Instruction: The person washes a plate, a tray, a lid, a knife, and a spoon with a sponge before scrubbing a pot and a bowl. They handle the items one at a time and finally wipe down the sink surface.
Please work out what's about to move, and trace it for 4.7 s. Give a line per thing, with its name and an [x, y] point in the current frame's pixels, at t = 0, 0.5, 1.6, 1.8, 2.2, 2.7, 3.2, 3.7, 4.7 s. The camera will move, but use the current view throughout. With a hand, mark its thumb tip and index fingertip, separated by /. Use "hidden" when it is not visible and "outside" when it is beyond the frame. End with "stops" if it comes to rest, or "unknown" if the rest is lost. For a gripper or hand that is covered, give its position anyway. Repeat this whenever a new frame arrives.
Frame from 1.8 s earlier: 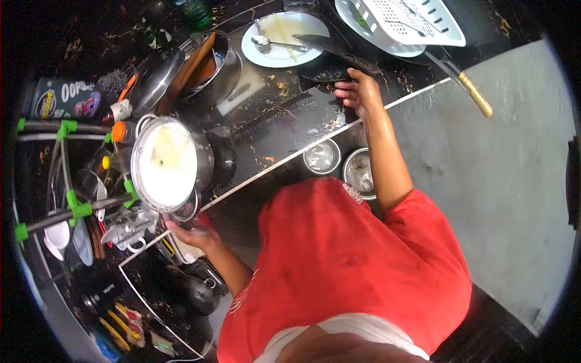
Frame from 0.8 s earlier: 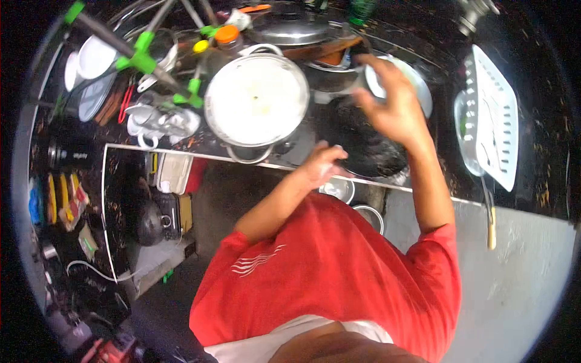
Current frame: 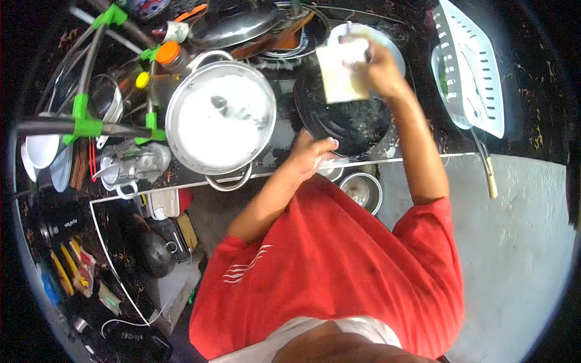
yellow and green sponge: [343, 71] [355, 58] [347, 73] [332, 68] [332, 99] [361, 92] [351, 105] [371, 56] [362, 47]
round black plate: [343, 107] [358, 83] [342, 63] [353, 69] [343, 85] [352, 106] [346, 105] [341, 97] [357, 77]
left hand: [337, 141]/[337, 126] [367, 124]/[365, 111] [351, 103]/[350, 95] [346, 106]/[345, 92] [337, 120]/[340, 108] [345, 144]/[350, 127] [338, 141]/[343, 126] [336, 141]/[338, 125] [356, 119]/[358, 107]
right hand: [347, 62]/[342, 42] [353, 71]/[362, 58] [350, 73]/[347, 57] [336, 80]/[333, 57] [345, 100]/[335, 84] [361, 97]/[374, 68] [465, 110]/[400, 69] [371, 67]/[384, 56] [361, 54]/[375, 37]

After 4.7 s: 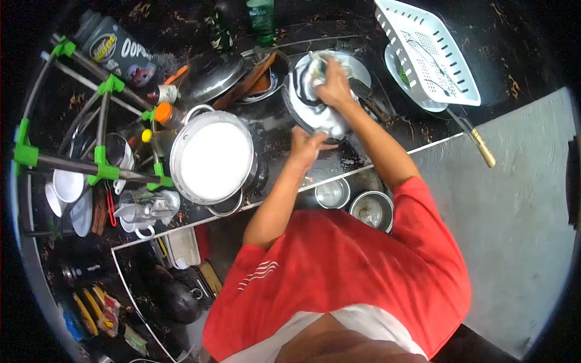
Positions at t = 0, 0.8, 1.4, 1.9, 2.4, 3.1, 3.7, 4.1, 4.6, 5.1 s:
yellow and green sponge: [318, 71] [367, 73] [209, 164] [214, 151] [330, 92] [369, 84] [360, 109] [368, 109] [358, 82] [382, 92]
round black plate: [317, 98] [330, 106] [317, 116] [319, 115] [323, 120] [332, 86] [350, 71] [342, 73] [325, 74] [329, 99]
left hand: [325, 134]/[326, 124] [322, 132]/[312, 127] [321, 143]/[312, 132] [318, 146]/[318, 141] [317, 138]/[316, 131] [310, 99]/[315, 93] [339, 92]/[335, 88] [327, 93]/[300, 90] [314, 90]/[316, 91] [302, 111]/[301, 108]
right hand: [316, 77]/[324, 58] [368, 69]/[367, 60] [220, 183]/[190, 158] [215, 166]/[203, 155] [316, 94]/[332, 78] [360, 80]/[362, 66] [375, 86]/[352, 77] [361, 89]/[357, 87] [339, 80]/[339, 75] [377, 79]/[384, 81]

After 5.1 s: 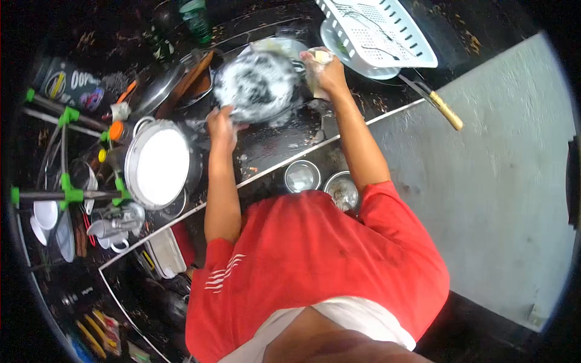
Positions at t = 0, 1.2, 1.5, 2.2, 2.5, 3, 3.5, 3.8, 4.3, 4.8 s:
yellow and green sponge: [317, 68] [284, 136] [281, 135] [282, 135] [282, 135] [282, 135] [282, 135] [282, 135] [306, 89] [153, 176]
round black plate: [258, 86] [274, 133] [273, 133] [277, 137] stops
rectangular wooden tray: [189, 81] [189, 81] [189, 81] [189, 81] [189, 81] [191, 76] [217, 81] [242, 85] [235, 92] [261, 101]
left hand: [233, 104]/[234, 101] [260, 123]/[236, 115] [254, 121]/[237, 112] [233, 140]/[226, 134] [243, 151]/[238, 144] [233, 153]/[230, 143] [178, 133]/[209, 104] [229, 130]/[239, 108] [223, 138]/[234, 115] [234, 137]/[252, 127]
right hand: [306, 56]/[317, 57] [293, 150]/[284, 118] [286, 148]/[282, 115] [288, 116]/[289, 95] [196, 95]/[178, 75] [187, 76]/[176, 67] [221, 91]/[212, 87] [288, 127]/[277, 90] [311, 109]/[313, 89] [164, 181]/[153, 172]

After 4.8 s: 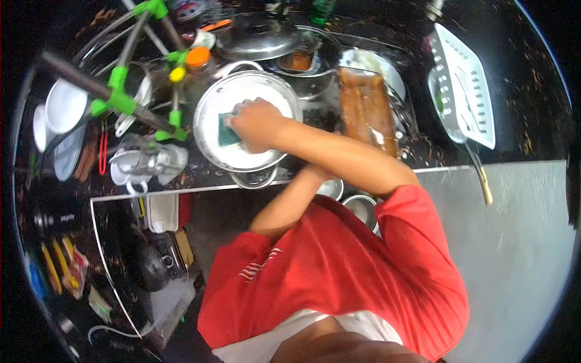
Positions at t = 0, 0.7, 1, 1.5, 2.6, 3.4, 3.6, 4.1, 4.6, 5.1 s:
yellow and green sponge: [231, 129] [364, 64] [363, 71] [383, 26] [406, 63] [378, 56] [382, 69] [341, 48] [339, 39] [353, 63]
rectangular wooden tray: [368, 113] [375, 102] [358, 76] [381, 66] [368, 53] [351, 50] [342, 56] [357, 75] [354, 67] [339, 48]
left hand: [346, 135]/[360, 134] [375, 135]/[378, 129] [374, 108]/[368, 95] [399, 99]/[388, 72] [388, 67]/[385, 55] [368, 58]/[371, 51] [357, 62]/[363, 57] [375, 90]/[366, 70] [372, 81]/[362, 68] [358, 78]/[352, 52]
right hand: [245, 141]/[234, 124] [365, 76]/[369, 61] [367, 71]/[368, 60] [384, 44]/[384, 33] [406, 75]/[398, 60] [383, 67]/[383, 56] [382, 82]/[377, 72] [360, 54]/[357, 41] [357, 46]/[354, 31] [371, 72]/[367, 57]

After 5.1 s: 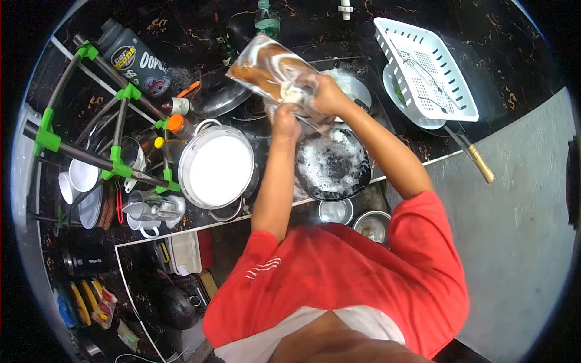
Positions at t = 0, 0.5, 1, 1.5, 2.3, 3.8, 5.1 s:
yellow and green sponge: [295, 92] [337, 69] [314, 100] [315, 64] [390, 135] [218, 169] [218, 169]
rectangular wooden tray: [283, 82] [306, 93] [301, 70] [323, 111] [329, 135] [317, 166] [334, 158]
round steel pot lid: [218, 93] [218, 93] [218, 93] [218, 93] [218, 93] [209, 97] [305, 83]
left hand: [296, 106]/[288, 83] [303, 99]/[301, 88] [276, 72]/[308, 64] [299, 98]/[316, 70] [346, 164]/[335, 120] [310, 177]/[303, 151] [282, 129]/[297, 118]
right hand: [303, 96]/[296, 84] [361, 79]/[345, 68] [323, 126]/[316, 98] [310, 80]/[312, 65] [399, 133]/[391, 124] [219, 91]/[222, 75] [359, 45]/[354, 37]

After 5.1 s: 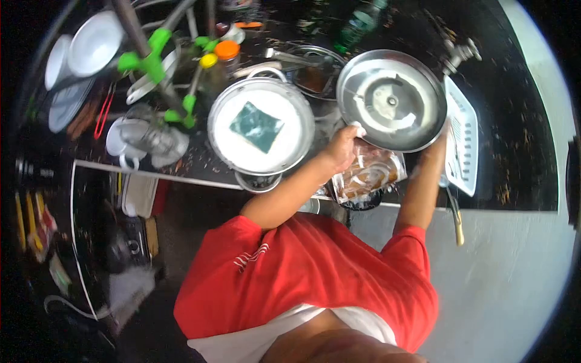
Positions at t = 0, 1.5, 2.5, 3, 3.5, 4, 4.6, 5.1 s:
yellow and green sponge: [257, 126] [387, 88] [398, 108] [416, 110] [404, 116] [405, 70] [414, 68] [419, 154]
round steel pot lid: [392, 101] [378, 84] [400, 74] [397, 79] [394, 87] [388, 96] [390, 96] [414, 125]
left hand: [359, 129]/[372, 126] [377, 116]/[373, 109] [398, 114]/[384, 84] [399, 104]/[372, 69] [402, 110]/[406, 92] [391, 135]/[386, 123] [394, 141]/[395, 139] [416, 182]/[429, 172]
right hand: [447, 103]/[445, 93] [392, 95]/[398, 91] [409, 104]/[403, 98] [407, 108]/[410, 103] [406, 124]/[420, 106] [402, 74]/[406, 58] [414, 69]/[407, 60] [432, 147]/[424, 138]

